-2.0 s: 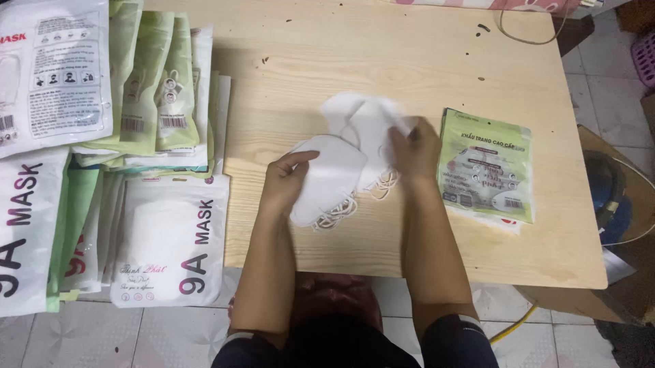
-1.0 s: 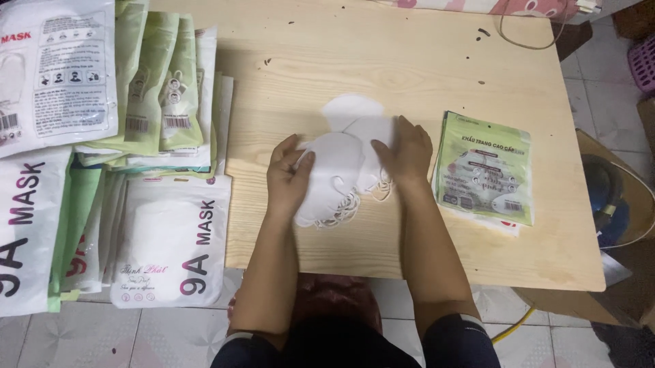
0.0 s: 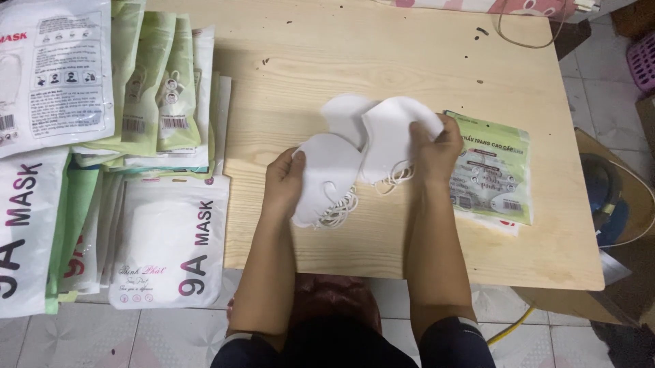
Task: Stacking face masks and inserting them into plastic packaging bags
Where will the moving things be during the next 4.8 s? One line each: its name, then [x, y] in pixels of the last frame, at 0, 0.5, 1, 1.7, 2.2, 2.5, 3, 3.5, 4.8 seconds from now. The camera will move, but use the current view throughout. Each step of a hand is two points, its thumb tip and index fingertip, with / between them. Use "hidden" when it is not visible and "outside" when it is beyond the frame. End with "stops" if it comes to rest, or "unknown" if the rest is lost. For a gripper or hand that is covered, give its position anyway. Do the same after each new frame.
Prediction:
stack of white face masks: [326, 179] [323, 185] [330, 184] [331, 183] [329, 183] [331, 181] [314, 170] [322, 175] [331, 190]
stack of white face masks: [344, 110] [344, 110] [344, 110] [344, 110] [344, 110] [344, 110] [344, 110] [341, 110] [268, 174]
white face mask: [396, 138] [370, 154] [345, 165] [343, 166] [358, 154] [350, 164] hidden hidden hidden
left hand: [298, 152]/[308, 147] [301, 153]/[312, 147] [304, 150]/[318, 144] [304, 150]/[321, 153] [304, 152]/[318, 150] [308, 147]/[321, 143] [277, 153]/[284, 146] [296, 153]/[303, 143] [241, 163]/[245, 152]
right hand: [409, 126]/[427, 118] [384, 138]/[394, 126] [356, 150]/[364, 143] [365, 144]/[371, 138] [377, 134]/[381, 132] [372, 139]/[376, 135] [377, 130]/[377, 127] [360, 122]/[377, 102] [349, 154]/[356, 143]

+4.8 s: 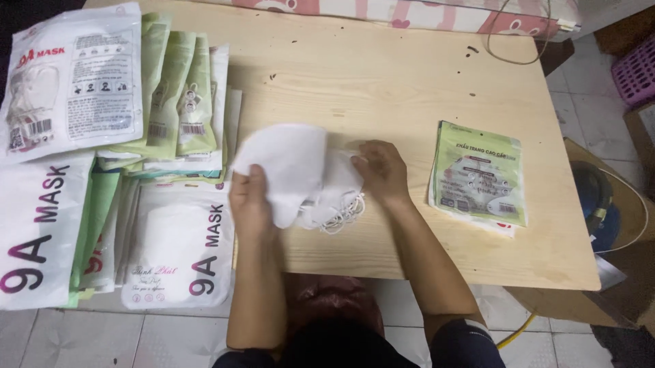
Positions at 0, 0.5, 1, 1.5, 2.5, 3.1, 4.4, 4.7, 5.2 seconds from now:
stack of white face masks: [336, 189] [362, 164] [361, 158] stops
stack of white face masks: [283, 167] [269, 177] [322, 199] [322, 202] [321, 236] [319, 227] [320, 230] [323, 221] [324, 220]
white face mask: hidden hidden hidden [374, 150] [326, 236] hidden hidden hidden hidden
left hand: [253, 164]/[257, 155] [239, 176]/[240, 164] [302, 180]/[310, 174] [299, 182]/[309, 178] [302, 218]/[315, 211] [284, 216]/[293, 209] [302, 213]/[310, 207] [297, 203]/[306, 195] [297, 202]/[303, 196]
right hand: [352, 158]/[358, 148] [322, 205]/[321, 184] [368, 152]/[384, 118] [405, 139]/[407, 133] [337, 209]/[340, 199] [370, 157]/[385, 129] [331, 217]/[332, 197] [377, 148]/[389, 130] [381, 161]/[400, 129]

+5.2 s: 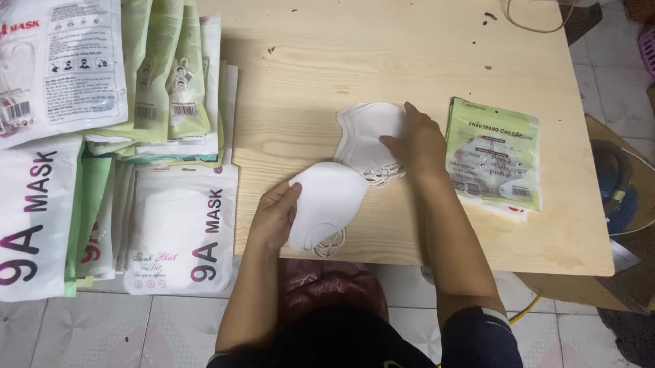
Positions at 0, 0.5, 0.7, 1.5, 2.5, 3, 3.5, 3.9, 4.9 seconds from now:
white face mask: hidden [376, 134] [397, 119] [328, 208] hidden hidden hidden hidden hidden
white face mask: hidden hidden hidden hidden [380, 131] [418, 118] [338, 203] hidden hidden
right hand: [387, 141]/[409, 106] [392, 132]/[401, 121] [420, 120]/[432, 113] [349, 182]/[352, 170] [394, 134]/[404, 128] [438, 129]/[457, 128] [349, 189]/[361, 184] [365, 162]/[374, 154] [426, 128]/[430, 123]

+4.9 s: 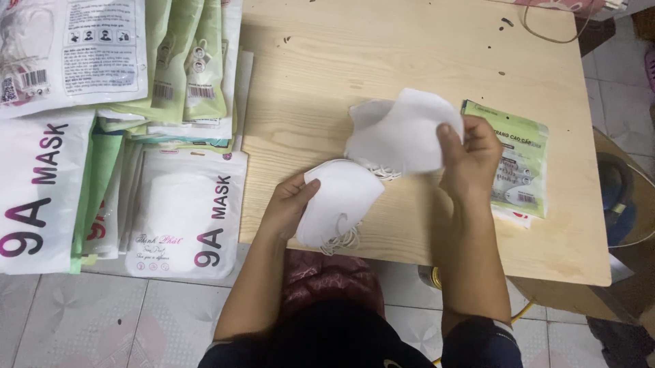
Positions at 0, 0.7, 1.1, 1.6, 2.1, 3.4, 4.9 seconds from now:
white face mask: [407, 133] [340, 204] hidden hidden hidden hidden hidden
white face mask: hidden hidden [385, 129] [391, 126] [373, 182] [338, 209] hidden
left hand: [319, 183]/[325, 171] [319, 181]/[326, 172] [318, 180]/[325, 172] [318, 178]/[326, 170] [317, 179]/[325, 172] [320, 182]/[326, 173] [307, 173]/[322, 181]
right hand: [444, 127]/[450, 122] [355, 179]/[357, 168] [393, 133]/[420, 104] [415, 120]/[421, 112] [406, 152]/[419, 146] [365, 172]/[370, 168] [370, 174]/[374, 170]

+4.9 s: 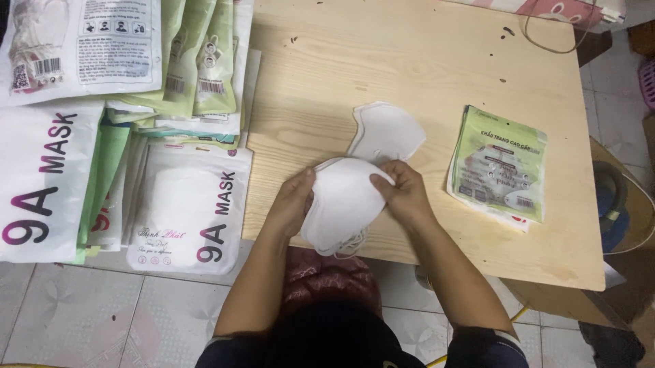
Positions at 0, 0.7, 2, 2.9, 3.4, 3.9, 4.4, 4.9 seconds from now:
stack of white face masks: [343, 205] [342, 207] [336, 208] [346, 201] [350, 209] [354, 221] [355, 240] [347, 221]
left hand: [310, 173]/[325, 181] [327, 186]/[331, 172] [319, 185]/[319, 170] [310, 198]/[328, 185] [323, 202]/[337, 190] [335, 219]/[336, 197] [344, 242]/[355, 219] [325, 201]/[307, 165]
right hand: [373, 175]/[377, 172] [399, 138]/[422, 113] [371, 196]/[361, 176] [348, 219]/[353, 201] [346, 223]/[354, 206] [379, 222]/[379, 201] [373, 242]/[371, 225] [354, 239]/[361, 222]

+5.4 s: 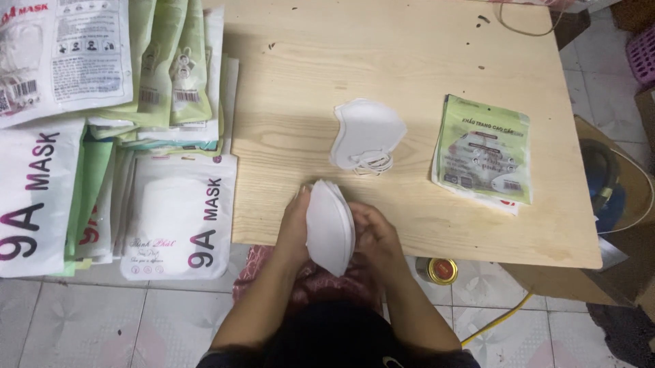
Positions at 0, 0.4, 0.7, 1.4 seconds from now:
right hand: [360, 229]/[344, 204] [350, 228]/[347, 207] [349, 224]/[345, 206] [340, 234]/[342, 213]

